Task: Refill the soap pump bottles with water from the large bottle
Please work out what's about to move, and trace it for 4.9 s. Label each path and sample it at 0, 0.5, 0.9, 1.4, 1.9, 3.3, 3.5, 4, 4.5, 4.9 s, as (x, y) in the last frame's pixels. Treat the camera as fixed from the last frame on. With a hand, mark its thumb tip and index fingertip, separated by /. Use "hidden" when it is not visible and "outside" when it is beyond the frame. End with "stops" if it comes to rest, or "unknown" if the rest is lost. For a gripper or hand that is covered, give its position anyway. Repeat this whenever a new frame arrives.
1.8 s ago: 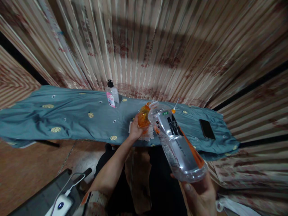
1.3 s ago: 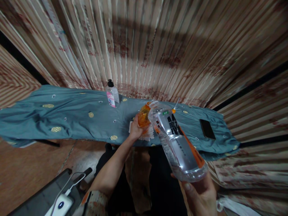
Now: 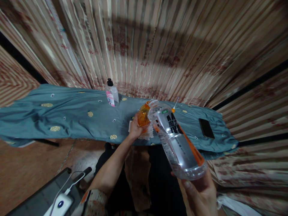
right hand: (181, 176)/(191, 155) (181, 176)/(192, 155) (182, 175)/(192, 155) (181, 177)/(191, 156) (180, 177)/(191, 156) (180, 177)/(192, 156) (179, 176)/(192, 155) (178, 176)/(193, 155) (176, 177)/(193, 155) (175, 177)/(192, 155)

